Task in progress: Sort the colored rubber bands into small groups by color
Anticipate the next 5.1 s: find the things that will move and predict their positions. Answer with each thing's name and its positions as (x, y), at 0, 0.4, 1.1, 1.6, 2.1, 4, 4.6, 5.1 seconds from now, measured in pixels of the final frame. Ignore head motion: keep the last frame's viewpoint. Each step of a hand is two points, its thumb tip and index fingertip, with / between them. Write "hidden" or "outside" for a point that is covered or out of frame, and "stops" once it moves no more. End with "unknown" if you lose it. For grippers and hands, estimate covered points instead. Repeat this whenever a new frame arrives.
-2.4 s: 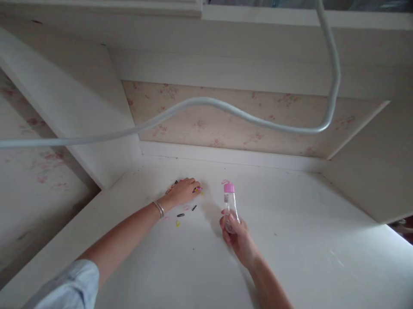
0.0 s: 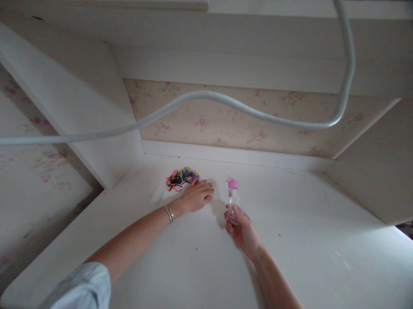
small clear bottle with pink cap: (234, 202) (234, 202) (233, 200) (233, 201) (232, 201) (208, 201) (152, 164) (152, 162)
pile of multicolored rubber bands: (183, 179) (182, 178) (186, 173) (187, 174) (190, 170) (187, 174) stops
left hand: (211, 197)/(214, 191) (187, 175)/(191, 170) (188, 170)/(185, 165) (189, 175)/(188, 167) (193, 167)/(192, 164) (220, 214)/(217, 206) (158, 169)/(152, 163) (158, 170)/(153, 164)
right hand: (233, 206)/(227, 208) (233, 205)/(227, 208) (232, 205)/(227, 208) (232, 206)/(227, 208) (228, 208)/(226, 210) (211, 228)/(224, 199) (212, 221)/(215, 202) (211, 220)/(213, 206)

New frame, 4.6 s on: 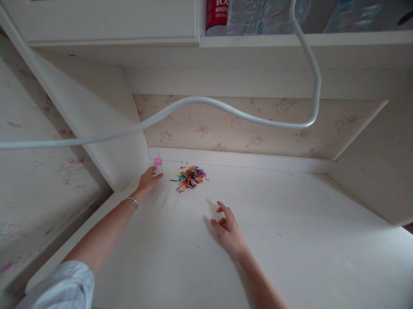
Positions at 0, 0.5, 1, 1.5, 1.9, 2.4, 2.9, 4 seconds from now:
left hand: (164, 173)/(159, 168) (164, 174)/(159, 169) (151, 180)/(148, 189) (197, 211)/(188, 226) (195, 215)/(185, 232) stops
right hand: (214, 221)/(217, 203) (214, 220)/(216, 207) (213, 219)/(218, 221) (191, 215)/(191, 231) (190, 218)/(186, 234) (192, 219)/(189, 234) stops

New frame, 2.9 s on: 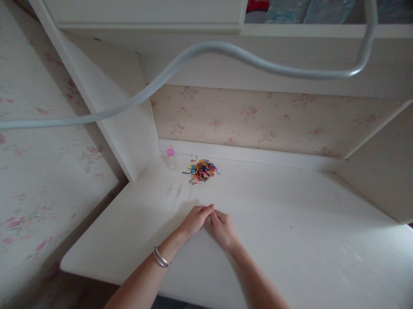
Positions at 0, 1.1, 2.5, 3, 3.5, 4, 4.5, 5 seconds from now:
pile of multicolored rubber bands: (203, 170) (203, 170) (206, 171) (215, 180) (211, 194) (216, 196) (211, 197) (212, 196)
left hand: (215, 205)/(205, 219) (214, 206)/(206, 220) (212, 163)/(206, 159) (220, 187)/(217, 181) (197, 170)/(195, 168) (222, 184)/(223, 180) (213, 164)/(213, 163) (227, 169)/(227, 173)

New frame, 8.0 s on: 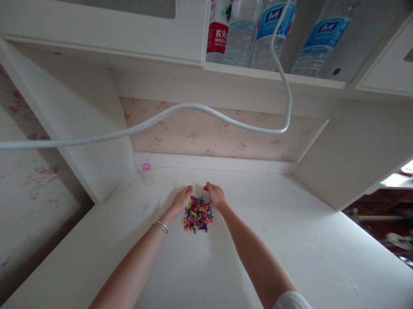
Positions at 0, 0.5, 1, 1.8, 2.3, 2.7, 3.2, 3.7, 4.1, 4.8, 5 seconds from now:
small clear bottle with pink cap: (148, 174) (148, 174) (148, 174) (148, 174) (148, 174) (159, 180) (176, 189) (227, 216) (247, 207) stops
left hand: (193, 188)/(195, 189) (194, 201)/(196, 203) (192, 214)/(196, 206) (161, 218)/(164, 212) (148, 192)/(141, 185) unknown
right hand: (206, 184)/(201, 190) (203, 208)/(200, 205) (201, 216)/(196, 209) (182, 249)/(179, 241) (179, 233)/(175, 234) (207, 214)/(203, 213) (190, 229)/(197, 211) (224, 227)/(225, 215) (243, 214)/(248, 206) (243, 232)/(247, 224) (224, 236)/(225, 231)

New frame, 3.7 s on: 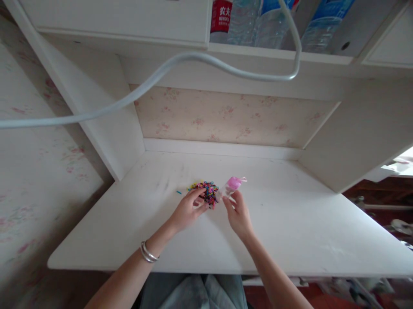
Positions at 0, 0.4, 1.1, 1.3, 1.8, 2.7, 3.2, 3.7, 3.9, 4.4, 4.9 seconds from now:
small clear bottle with pink cap: (228, 189) (248, 184) stops
left hand: (208, 205)/(207, 192) (192, 214)/(194, 216) (195, 205)/(197, 207) (194, 199)/(194, 199) (192, 201)/(192, 201) (189, 204)/(192, 203) (191, 201)/(192, 201) (190, 201)/(192, 201) (189, 199)/(191, 200) (181, 219)/(182, 220) (180, 223)/(181, 225)
right hand: (226, 198)/(227, 189) (244, 191)/(250, 184) (242, 203)/(247, 198) (226, 206)/(227, 204) (212, 205)/(214, 204) (223, 199)/(221, 199) (222, 200)/(221, 199) (222, 200)/(220, 201) (220, 203)/(218, 204) (218, 208)/(215, 207) (225, 205)/(223, 207)

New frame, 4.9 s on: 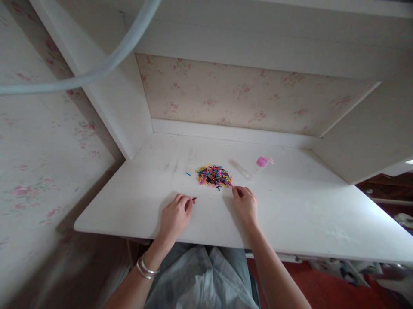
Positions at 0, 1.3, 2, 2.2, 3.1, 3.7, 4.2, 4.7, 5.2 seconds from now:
small bunch of coral-pink rubber bands: (194, 202) (197, 202) (208, 201) (207, 202) (208, 199) (205, 201) stops
right hand: (235, 188)/(233, 189) (199, 205)/(199, 206) (212, 203)/(209, 206) (214, 206)/(209, 205) (210, 201)/(208, 205) (206, 201)/(207, 207) (213, 200)/(210, 207) (213, 205)/(209, 209) (211, 206)/(207, 208)

